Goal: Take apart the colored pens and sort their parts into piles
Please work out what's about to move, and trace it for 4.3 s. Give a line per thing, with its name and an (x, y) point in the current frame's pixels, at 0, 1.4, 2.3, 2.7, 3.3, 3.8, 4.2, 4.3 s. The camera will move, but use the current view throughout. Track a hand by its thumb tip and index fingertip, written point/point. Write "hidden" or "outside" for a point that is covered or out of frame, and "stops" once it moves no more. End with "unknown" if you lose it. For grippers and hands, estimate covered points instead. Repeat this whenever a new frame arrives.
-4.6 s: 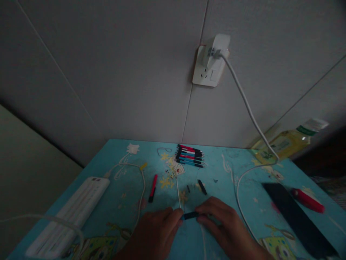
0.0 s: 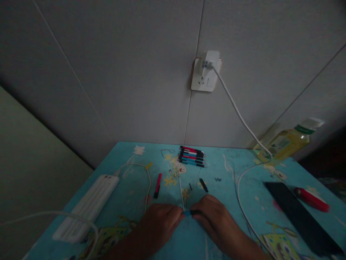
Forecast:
black pen grip: (195, 212) (196, 212) (196, 202) (201, 199) (213, 184) (214, 178) (209, 179) (209, 179)
white ink refill: hidden hidden hidden (190, 202) (187, 191) (188, 193) stops
left hand: (181, 215)/(181, 218) (182, 218)/(187, 209) (173, 211)/(188, 199) (171, 211)/(187, 200) (169, 202)/(181, 191) (170, 204)/(182, 194) stops
right hand: (195, 219)/(191, 216) (195, 219)/(192, 212) (201, 207)/(197, 201) (205, 201)/(204, 192) (217, 185)/(214, 176) (213, 181)/(213, 174) (210, 184)/(208, 176) (209, 185)/(208, 177)

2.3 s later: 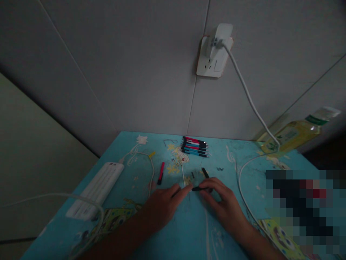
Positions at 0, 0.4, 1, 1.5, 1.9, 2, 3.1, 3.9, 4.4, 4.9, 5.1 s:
black pen grip: (199, 188) (204, 185) (216, 172) (217, 168) (211, 168) (212, 168) hidden hidden hidden hidden (212, 170)
white ink refill: hidden (192, 189) (189, 178) (190, 181) (191, 181) (190, 181) (186, 172) (182, 171) stops
left hand: (176, 197)/(190, 186) (174, 196)/(189, 187) (172, 188)/(184, 179) (173, 190)/(185, 181) (174, 190)/(185, 181) (174, 190)/(186, 181) (171, 187)/(181, 177) (170, 184)/(178, 175) stops
right hand: (204, 193)/(200, 188) (207, 188)/(206, 180) (219, 173)/(216, 166) (215, 170)/(215, 164) (212, 173)/(210, 165) (211, 174)/(210, 167) (186, 168)/(182, 161) (197, 169)/(195, 165) (196, 178)/(192, 169) (196, 177)/(192, 172) (188, 182)/(182, 179)

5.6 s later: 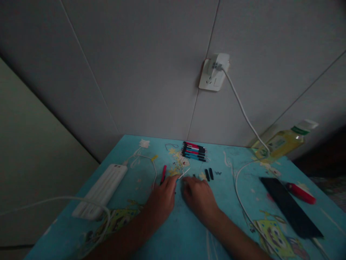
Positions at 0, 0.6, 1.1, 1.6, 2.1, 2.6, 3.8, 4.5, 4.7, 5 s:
blue pen barrel: hidden (179, 183) (178, 181) (178, 180) (188, 191) (178, 171) (169, 173) stops
white ink refill: (184, 173) (208, 167) (189, 179) stops
left hand: (172, 187)/(180, 178) (178, 189)/(183, 179) (178, 187)/(182, 178) (177, 179)/(173, 178) (189, 197)/(188, 202) (158, 173)/(165, 167) (173, 185)/(176, 177) (171, 186)/(173, 180) (171, 186)/(174, 180) (174, 184)/(176, 178)
right hand: (188, 187)/(183, 182) (213, 166)/(207, 166) (191, 178)/(188, 175) (190, 185)/(186, 183) (201, 181)/(198, 176) (180, 185)/(172, 181) (212, 159)/(209, 159) (208, 158)/(206, 158) (194, 165)/(193, 168) (202, 162)/(200, 161)

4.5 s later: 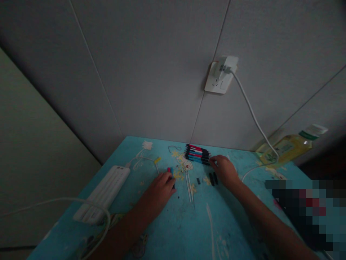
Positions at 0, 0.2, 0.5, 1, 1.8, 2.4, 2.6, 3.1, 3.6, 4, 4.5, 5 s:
black pen grip: hidden hidden hidden hidden (204, 203) (200, 204) (200, 202) (199, 203) (196, 199) stops
silver pen tip: hidden hidden hidden hidden hidden (210, 202) (209, 201) (209, 201) (211, 194) (234, 177) (228, 177) hidden
left hand: (173, 190)/(176, 184) (174, 190)/(176, 184) (177, 189)/(179, 181) (183, 195)/(184, 188) (191, 209)/(204, 199) (192, 210)/(196, 202) (191, 209)/(196, 201) (191, 209)/(196, 201) (190, 204)/(193, 197) stops
right hand: (211, 161)/(209, 161) (197, 169)/(196, 171) (205, 165)/(203, 165) (209, 163)/(209, 162) (214, 208)/(208, 203) (208, 209)/(200, 206) (208, 204)/(201, 200) (208, 200)/(203, 203) (212, 196)/(209, 194) (235, 179)/(232, 177) (230, 179)/(226, 172) (229, 180)/(226, 172)

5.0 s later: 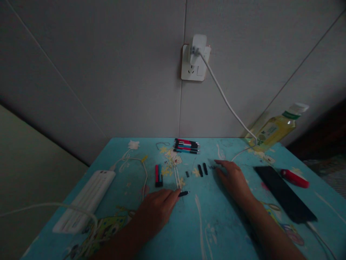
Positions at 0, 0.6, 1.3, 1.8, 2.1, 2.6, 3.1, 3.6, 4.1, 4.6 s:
left hand: (176, 199)/(181, 192) (176, 199)/(182, 192) (177, 199)/(182, 192) (176, 199)/(182, 192) (176, 199)/(182, 193) (177, 199)/(182, 193) (179, 202)/(181, 198) stops
right hand: (218, 169)/(214, 162) (214, 168)/(213, 166) (214, 168)/(212, 163) (213, 167)/(211, 166) (213, 168)/(210, 164) (200, 184)/(195, 177) (187, 198)/(185, 198) (185, 202)/(184, 193) (185, 201)/(183, 197) (186, 202)/(185, 193)

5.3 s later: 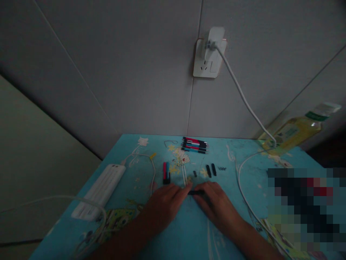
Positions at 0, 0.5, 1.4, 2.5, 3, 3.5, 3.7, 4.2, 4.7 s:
black pen grip: (209, 171) (209, 171) (209, 171) (202, 168) (203, 167) (207, 165) (210, 166) stops
black pen grip: (196, 192) (208, 179) (221, 168) (211, 166) (211, 166) (214, 166) (216, 166) stops
small gray pen sleeve: hidden (200, 180) (205, 193) stops
left hand: (182, 197)/(190, 187) (175, 190)/(183, 185) (174, 191)/(183, 185) (174, 192)/(184, 186) stops
right hand: (197, 197)/(195, 193) (211, 181)/(209, 177) (220, 171)/(220, 163) (206, 178)/(201, 171) (206, 176)/(203, 170) (209, 174)/(207, 169) (210, 174)/(208, 170) (212, 176)/(209, 172) (213, 177)/(212, 168)

